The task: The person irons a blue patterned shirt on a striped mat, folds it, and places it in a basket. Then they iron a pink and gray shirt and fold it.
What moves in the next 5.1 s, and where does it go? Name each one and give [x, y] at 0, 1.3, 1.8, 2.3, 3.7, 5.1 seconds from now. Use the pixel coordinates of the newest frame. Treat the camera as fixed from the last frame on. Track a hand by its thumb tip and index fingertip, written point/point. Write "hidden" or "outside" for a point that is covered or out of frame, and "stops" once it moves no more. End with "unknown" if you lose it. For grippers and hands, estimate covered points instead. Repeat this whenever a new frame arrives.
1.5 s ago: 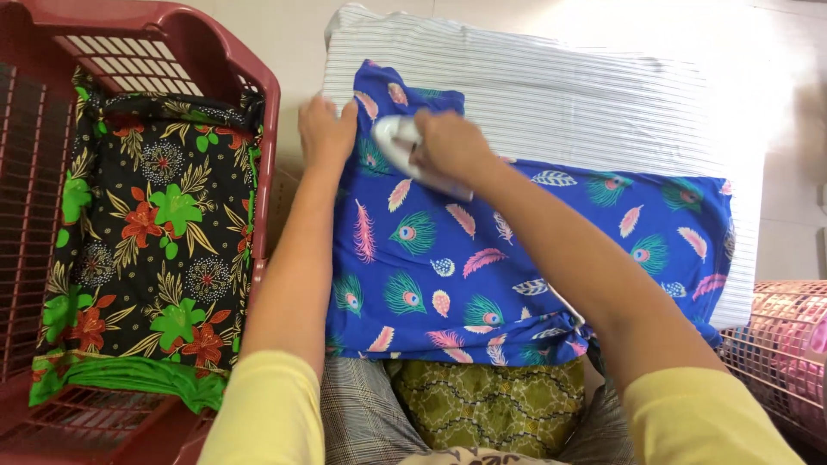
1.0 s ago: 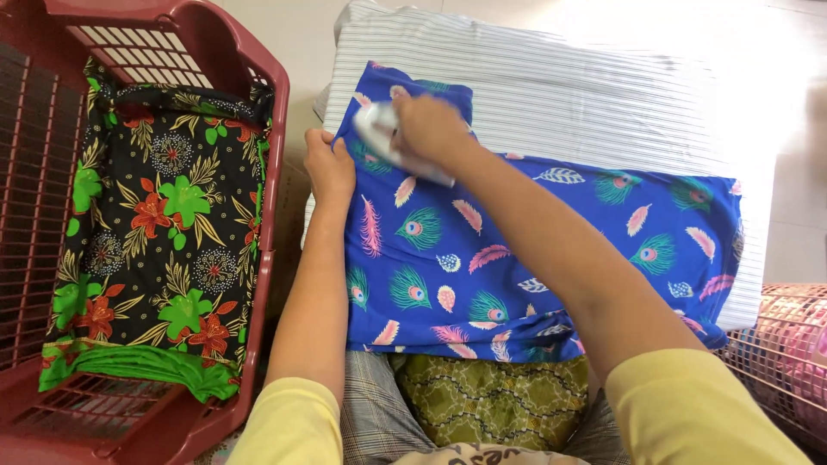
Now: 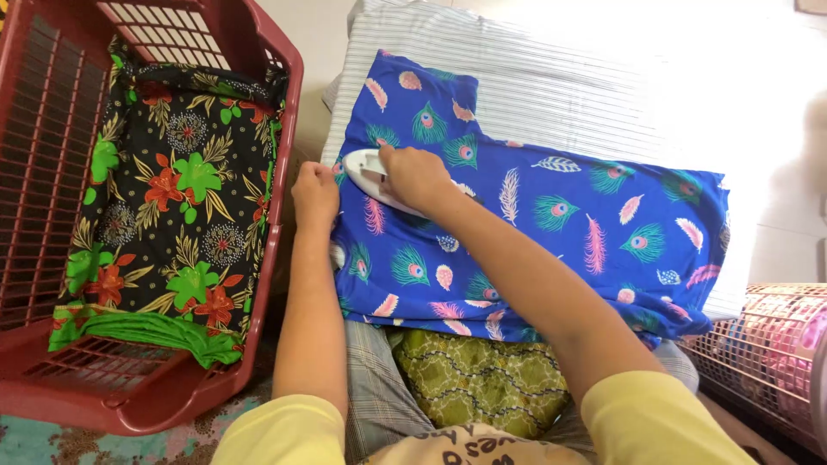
white clothes iron: [385, 181] [399, 243] [502, 228] [474, 268] [688, 236] [648, 282]
left hand: [331, 163]/[327, 171] [315, 188]/[316, 191] [314, 184]/[307, 191] [327, 180]/[318, 184] [394, 172]/[394, 159] [470, 217]/[457, 176]
right hand: [384, 184]/[395, 163] [398, 245]/[400, 232] [501, 244]/[515, 222] [480, 272]/[479, 260] [679, 238]/[711, 230] [658, 298]/[660, 282]

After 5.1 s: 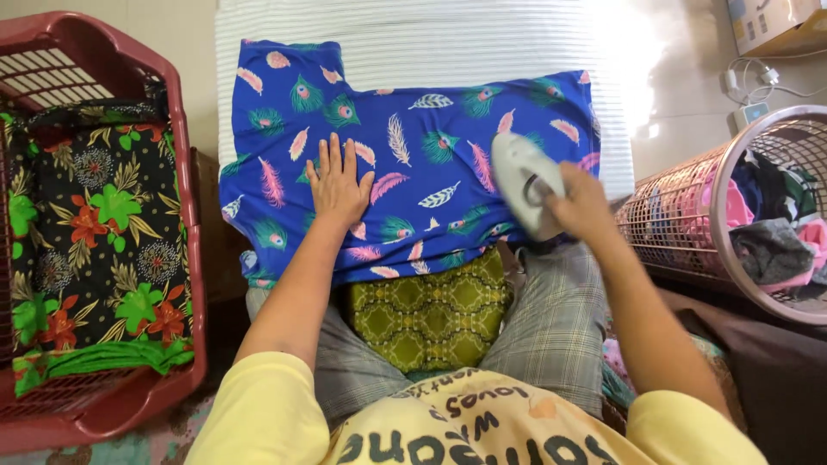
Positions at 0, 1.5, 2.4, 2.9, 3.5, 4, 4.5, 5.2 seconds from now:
blue feather-patterned shirt: [403, 174] [403, 174] [423, 169] [429, 113] [423, 112] [417, 114] [424, 128] [423, 125]
white clothes iron: [530, 185] [450, 323] stops
left hand: [371, 174]/[347, 140] [285, 143]/[218, 120] [314, 131]/[304, 136] outside [309, 58]/[253, 25] [294, 204]/[262, 198] [282, 232]/[246, 224] [259, 156]/[222, 154]
right hand: [544, 197]/[544, 183] [513, 178]/[504, 170] [555, 92]/[552, 95] unknown

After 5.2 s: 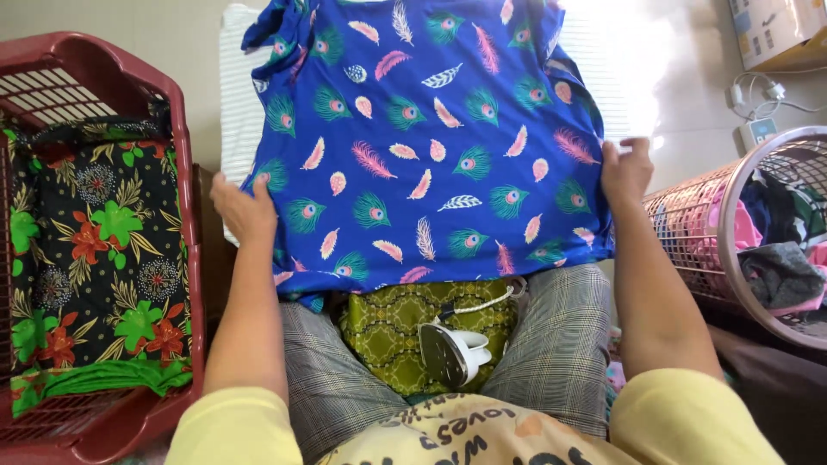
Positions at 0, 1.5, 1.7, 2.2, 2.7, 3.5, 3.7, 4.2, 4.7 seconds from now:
blue feather-patterned shirt: [426, 149] [422, 95] [419, 96] [420, 96] [420, 104] stops
left hand: [262, 179]/[225, 177] [232, 135]/[227, 126] [257, 167]/[244, 175] [255, 152]/[243, 153] [258, 171]/[231, 155] [423, 169]/[418, 134] [423, 156]/[415, 117] [390, 184]/[386, 159] [303, 189]/[285, 176]
right hand: [603, 146]/[623, 147] [609, 102]/[619, 90] [590, 129]/[608, 120] [614, 125]/[624, 116] [608, 158]/[621, 148] [594, 88]/[609, 69] [551, 116]/[548, 103] [548, 102]/[546, 79] [341, 180]/[322, 157]

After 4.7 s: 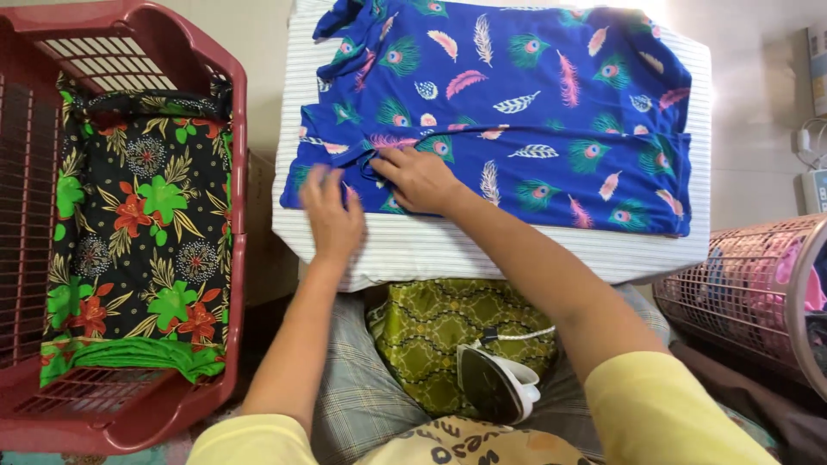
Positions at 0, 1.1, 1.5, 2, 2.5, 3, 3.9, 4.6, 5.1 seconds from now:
blue feather-patterned shirt: [491, 119] [498, 117] [500, 117] [500, 122] [492, 128] [503, 157] [492, 159] [490, 169] [493, 177]
left hand: [354, 192]/[336, 175] [328, 144]/[331, 135] [324, 132]/[308, 110] [366, 173]/[347, 135] [346, 214]/[369, 179] [331, 247]/[362, 220] [305, 96]/[292, 93] [368, 69]/[332, 37] [324, 88]/[315, 77]
right hand: [396, 188]/[380, 162] [416, 152]/[420, 155] [410, 161]/[423, 148] [413, 204]/[411, 168] [629, 223]/[618, 200] [682, 264]/[659, 236] [685, 139]/[699, 141] [622, 88]/[628, 53] [688, 126]/[699, 118]

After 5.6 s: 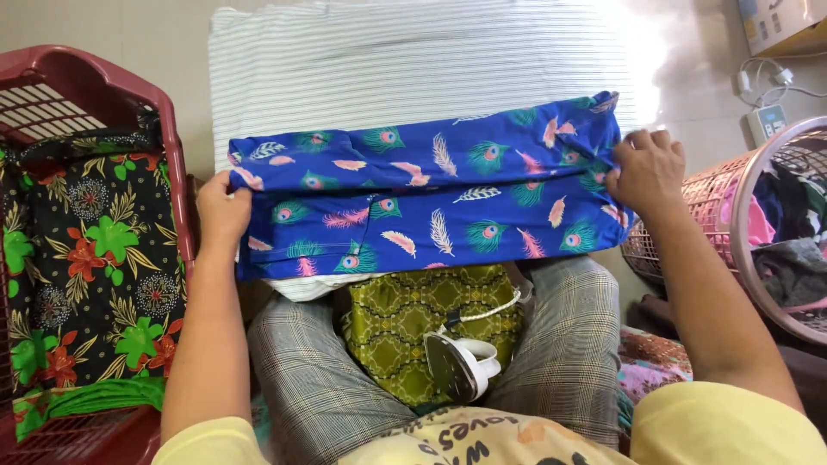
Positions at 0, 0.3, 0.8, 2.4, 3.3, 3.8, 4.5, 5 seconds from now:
blue feather-patterned shirt: [433, 196] [434, 193] [436, 202] [443, 200] [434, 217] [431, 221] [430, 218] [434, 209]
left hand: [256, 186]/[252, 172] [357, 203]/[377, 165] [353, 228]/[363, 213] [301, 177]/[279, 167] [281, 243]/[280, 234] [291, 263]/[298, 247] [287, 290]/[292, 277] [272, 171]/[252, 153]
right hand: [612, 167]/[613, 154] [579, 165]/[564, 155] [618, 205]/[621, 187] [443, 145]/[443, 131] [347, 268]/[326, 252] [359, 289]/[334, 285] [370, 289]/[353, 282] [349, 184]/[350, 152]

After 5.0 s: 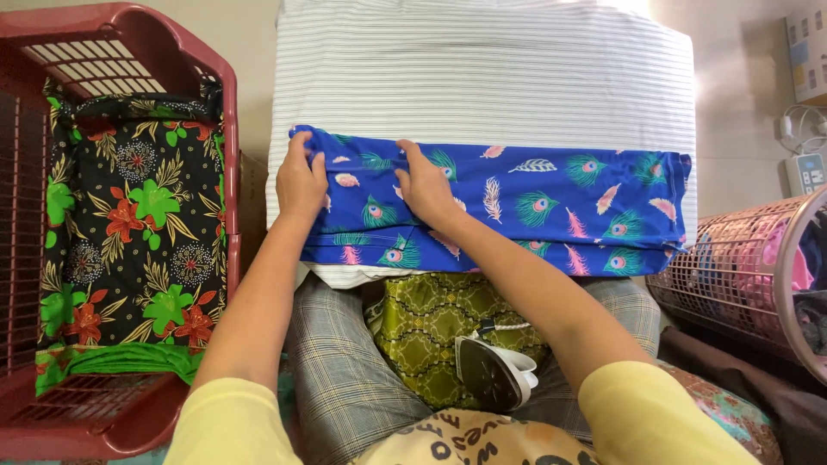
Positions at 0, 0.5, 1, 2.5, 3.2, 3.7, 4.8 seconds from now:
blue feather-patterned shirt: [491, 207] [494, 208] [494, 208] [491, 210] [458, 206] stops
left hand: [321, 153]/[305, 133] [339, 165]/[331, 144] [423, 145]/[420, 135] [569, 204]/[569, 189] [487, 215]/[482, 183] [479, 187]/[470, 182] [488, 229]/[480, 224]
right hand: [397, 174]/[402, 142] [391, 221]/[403, 168] [515, 228]/[561, 182] [618, 203]/[621, 175] [547, 214]/[541, 202] [497, 241]/[499, 211] [500, 197]/[477, 183]

